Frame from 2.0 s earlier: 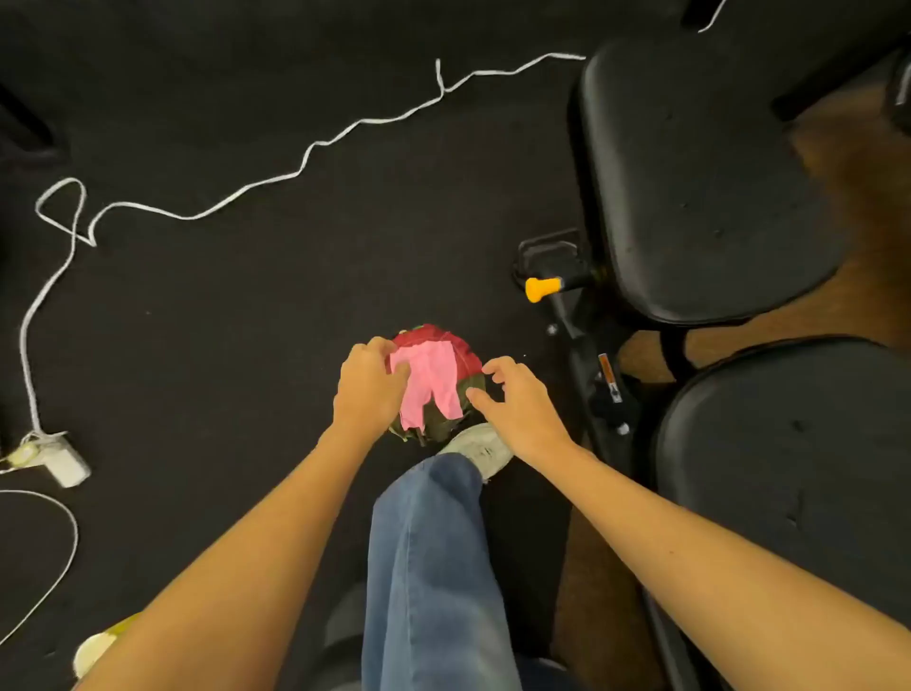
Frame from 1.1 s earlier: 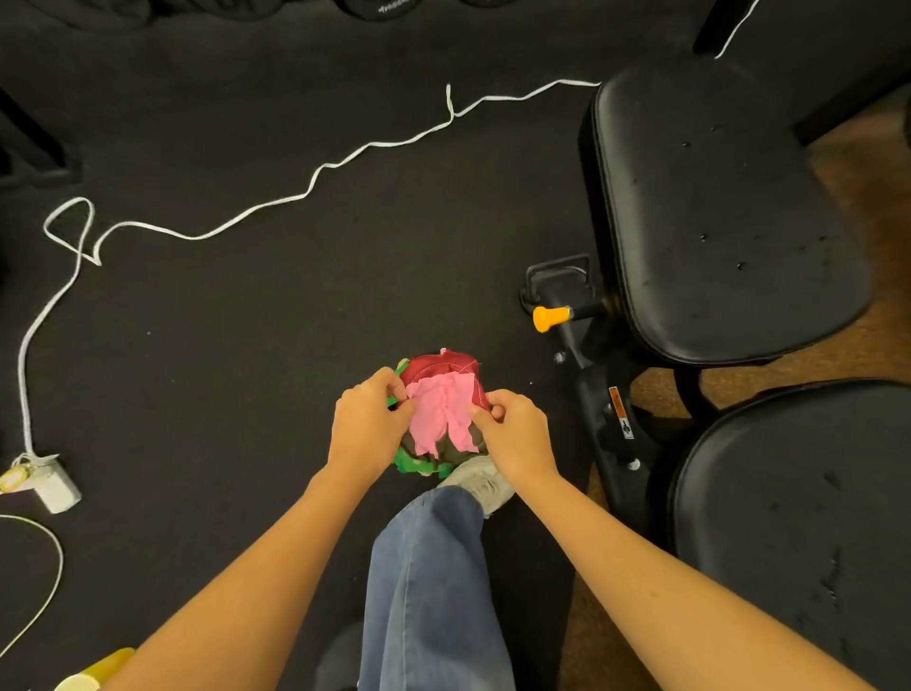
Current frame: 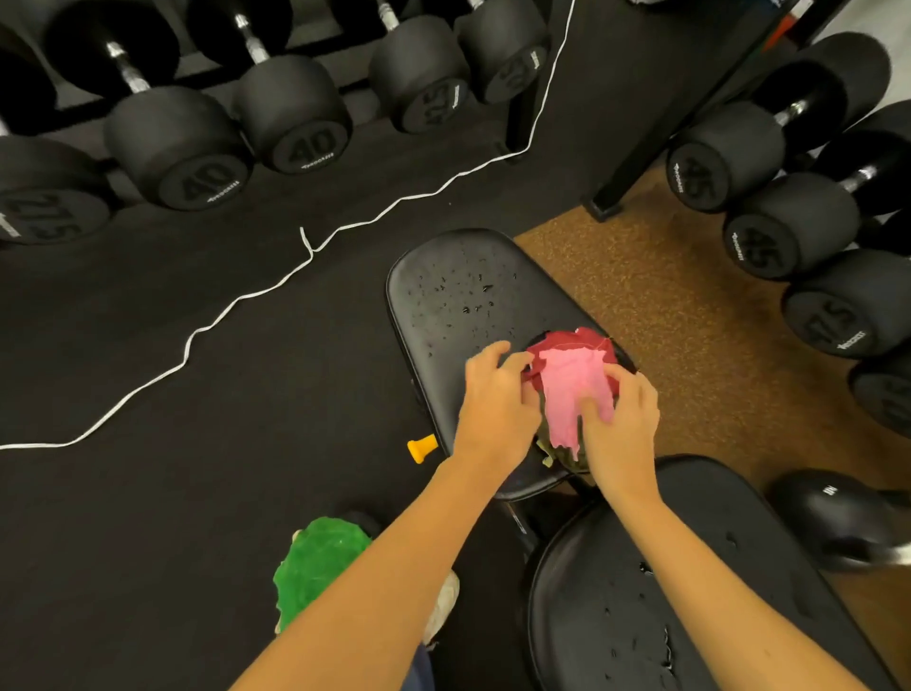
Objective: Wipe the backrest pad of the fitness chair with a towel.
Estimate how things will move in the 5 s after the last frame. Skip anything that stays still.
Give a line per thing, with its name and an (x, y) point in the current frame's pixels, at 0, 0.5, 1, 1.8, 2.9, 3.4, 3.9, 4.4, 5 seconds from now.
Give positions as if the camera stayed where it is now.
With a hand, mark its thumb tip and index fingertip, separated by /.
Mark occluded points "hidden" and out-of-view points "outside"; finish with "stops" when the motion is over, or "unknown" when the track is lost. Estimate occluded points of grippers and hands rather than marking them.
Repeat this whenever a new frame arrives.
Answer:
pink, red and olive patchwork towel: (574, 395) (579, 362) (491, 303) (597, 359) (532, 296) (543, 309) (460, 291) (474, 259) (427, 297)
left hand: (518, 383)/(524, 349) (436, 296)/(403, 268) (429, 298)/(402, 269) (431, 300)/(400, 274) (431, 306)/(391, 282) (430, 306)/(393, 281) (421, 299)/(385, 277) (416, 304)/(391, 284) (468, 295)/(422, 259)
right hand: (588, 399)/(600, 368) (561, 358)/(577, 334) (484, 307)/(473, 289) (571, 342)/(596, 322) (506, 299)/(514, 272) (522, 294)/(539, 273) (446, 308)/(436, 280) (452, 255)/(451, 234) (567, 280)/(557, 267)

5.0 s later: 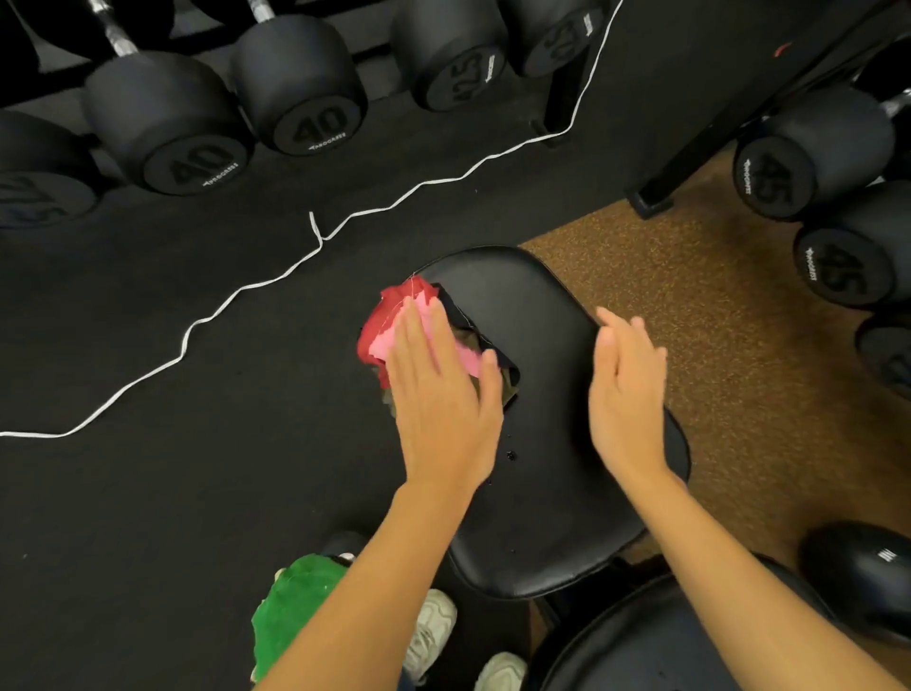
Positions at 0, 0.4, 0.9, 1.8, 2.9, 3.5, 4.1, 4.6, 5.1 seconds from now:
pink, red and olive patchwork towel: (431, 349) (425, 311) (489, 395) (473, 406) (492, 313) (523, 341) (515, 390) (547, 337) (557, 417)
left hand: (484, 350)/(429, 299) (482, 306)/(447, 260) (537, 437)/(540, 381) (523, 450)/(533, 390) (541, 336)/(546, 299) (560, 372)/(574, 333) (541, 400)/(552, 377) (574, 358)/(579, 328) (498, 313)/(508, 303)
right hand: (614, 335)/(602, 309) (605, 358)/(607, 330) (623, 357)/(616, 328) (615, 355)/(612, 328) (622, 351)/(614, 332) (631, 350)/(613, 333) (631, 350)/(615, 335) (639, 351)/(619, 340) (595, 381)/(594, 350)

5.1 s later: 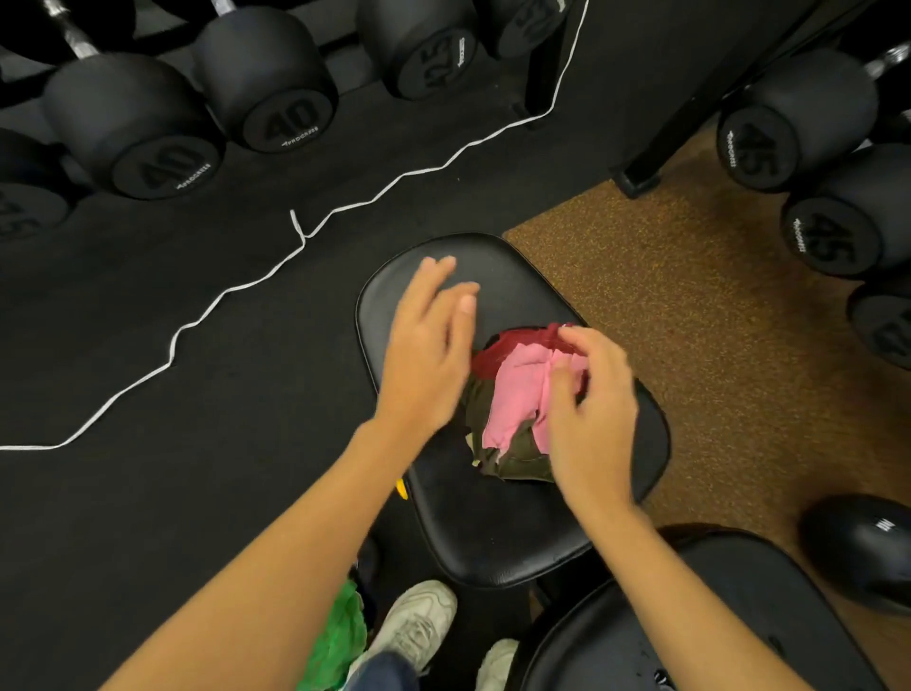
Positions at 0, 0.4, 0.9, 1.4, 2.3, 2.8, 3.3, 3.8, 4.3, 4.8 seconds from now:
pink, red and olive patchwork towel: (530, 400) (537, 378) (497, 272) (479, 283) (505, 366) (478, 264) (549, 318) (632, 400) (497, 275) (394, 360)
left hand: (462, 298)/(475, 288) (431, 294)/(411, 251) (420, 291)/(398, 247) (415, 286)/(393, 243) (407, 289)/(394, 248) (411, 287)/(393, 247) (405, 279)/(389, 242) (412, 285)/(397, 245) (305, 297)/(291, 264) (241, 318)/(248, 288)
right hand: (566, 362)/(564, 330) (483, 361)/(526, 320) (449, 253)/(462, 218) (445, 291)/(431, 259) (480, 361)/(473, 320) (447, 251)/(440, 231) (537, 287)/(547, 271) (610, 376)/(635, 355) (461, 257)/(474, 228) (353, 400)/(359, 390)

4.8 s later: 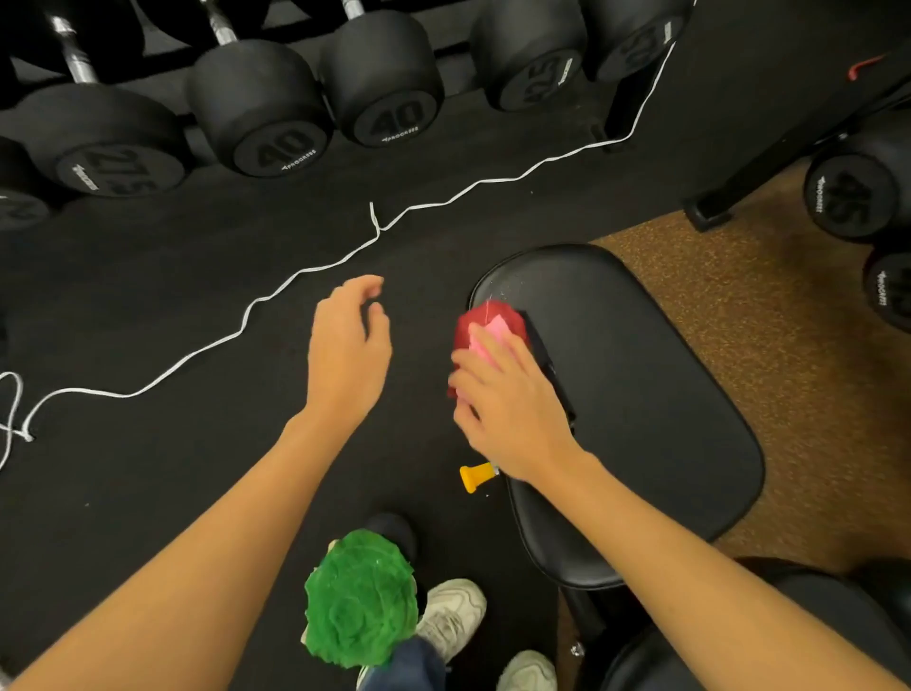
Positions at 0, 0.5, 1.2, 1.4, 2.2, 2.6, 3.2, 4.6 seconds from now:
pink, red and olive patchwork towel: (503, 363) (538, 497) (524, 431) (544, 498) (738, 456) (652, 541) (735, 474) (583, 505)
left hand: (374, 305)/(380, 278) (506, 311)/(494, 291) (465, 285)/(455, 265) (502, 309)/(470, 277) (524, 352)/(472, 317) (533, 355)/(473, 320) (548, 362)/(479, 320) (514, 351)/(500, 323)
right hand: (462, 396)/(462, 388) (524, 550)/(506, 524) (484, 478)/(477, 463) (509, 558)/(497, 539) (719, 454)/(705, 410) (596, 545)/(615, 490) (688, 447)/(730, 414) (554, 530)/(545, 474)

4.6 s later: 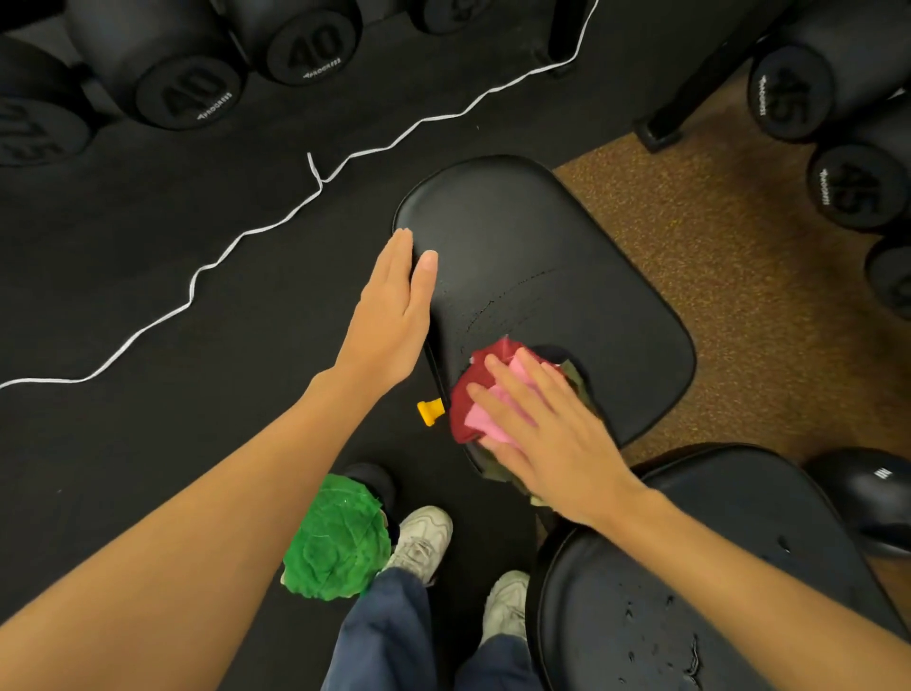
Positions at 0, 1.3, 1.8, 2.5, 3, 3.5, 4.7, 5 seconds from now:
pink, red and olive patchwork towel: (515, 406) (508, 310) (465, 196) (579, 262) (438, 248) (456, 223) (613, 270) (545, 206)
left hand: (427, 255)/(417, 234) (559, 341)/(560, 284) (506, 182)/(481, 148) (619, 274)/(604, 262) (461, 234)/(444, 211) (497, 202)/(471, 166) (432, 218)/(429, 189) (405, 208)/(416, 182)
right hand: (488, 431)/(479, 382) (663, 305)/(655, 286) (660, 309)/(656, 290) (694, 310)/(680, 294) (688, 301)/(671, 295) (684, 303)/(662, 302) (578, 244)/(607, 215) (513, 190)/(518, 171)

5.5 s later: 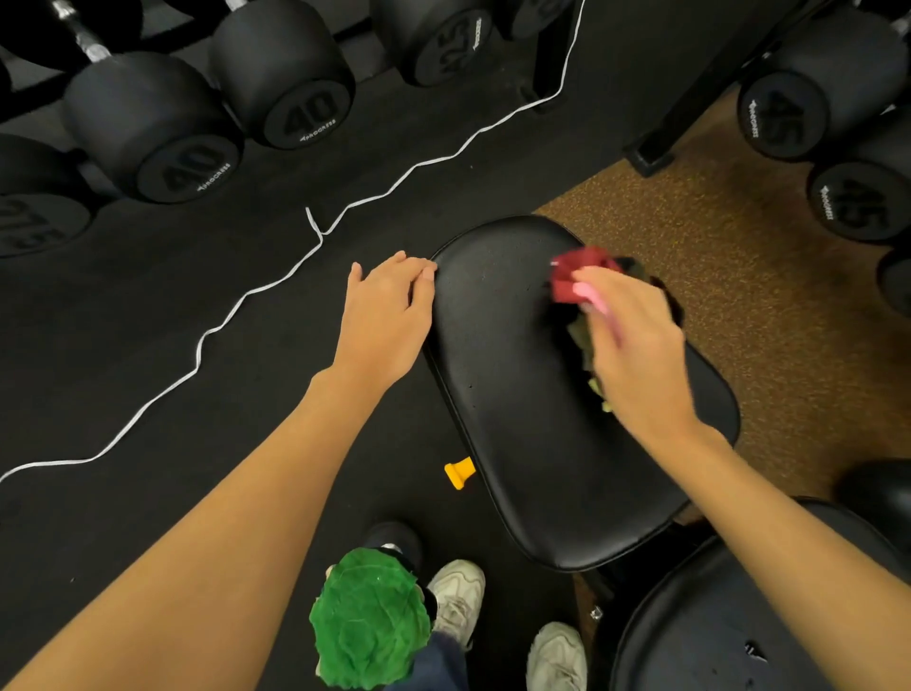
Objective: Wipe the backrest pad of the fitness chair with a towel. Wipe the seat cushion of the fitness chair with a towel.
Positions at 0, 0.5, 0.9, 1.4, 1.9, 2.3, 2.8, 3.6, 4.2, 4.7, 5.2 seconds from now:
pink, red and olive patchwork towel: (609, 316) (536, 339) (549, 246) (521, 364) (643, 355) (548, 456) (824, 537) outside outside outside (845, 650)
left hand: (418, 268)/(437, 266) (424, 275)/(437, 268) (423, 268)/(434, 263) (413, 261)/(435, 275) (419, 271)/(428, 284) (436, 295)/(420, 261) (581, 413)/(580, 370) (777, 602)/(758, 539) (785, 597)/(766, 531) (812, 621)/(766, 531) (807, 622)/(785, 550)
right hand: (593, 305)/(579, 279) (495, 371)/(480, 334) (501, 232)/(507, 202) (483, 396)/(463, 356) (592, 332)/(620, 301) (525, 476)/(511, 435) (801, 539)/(794, 505) outside outside outside (827, 634)/(796, 603)

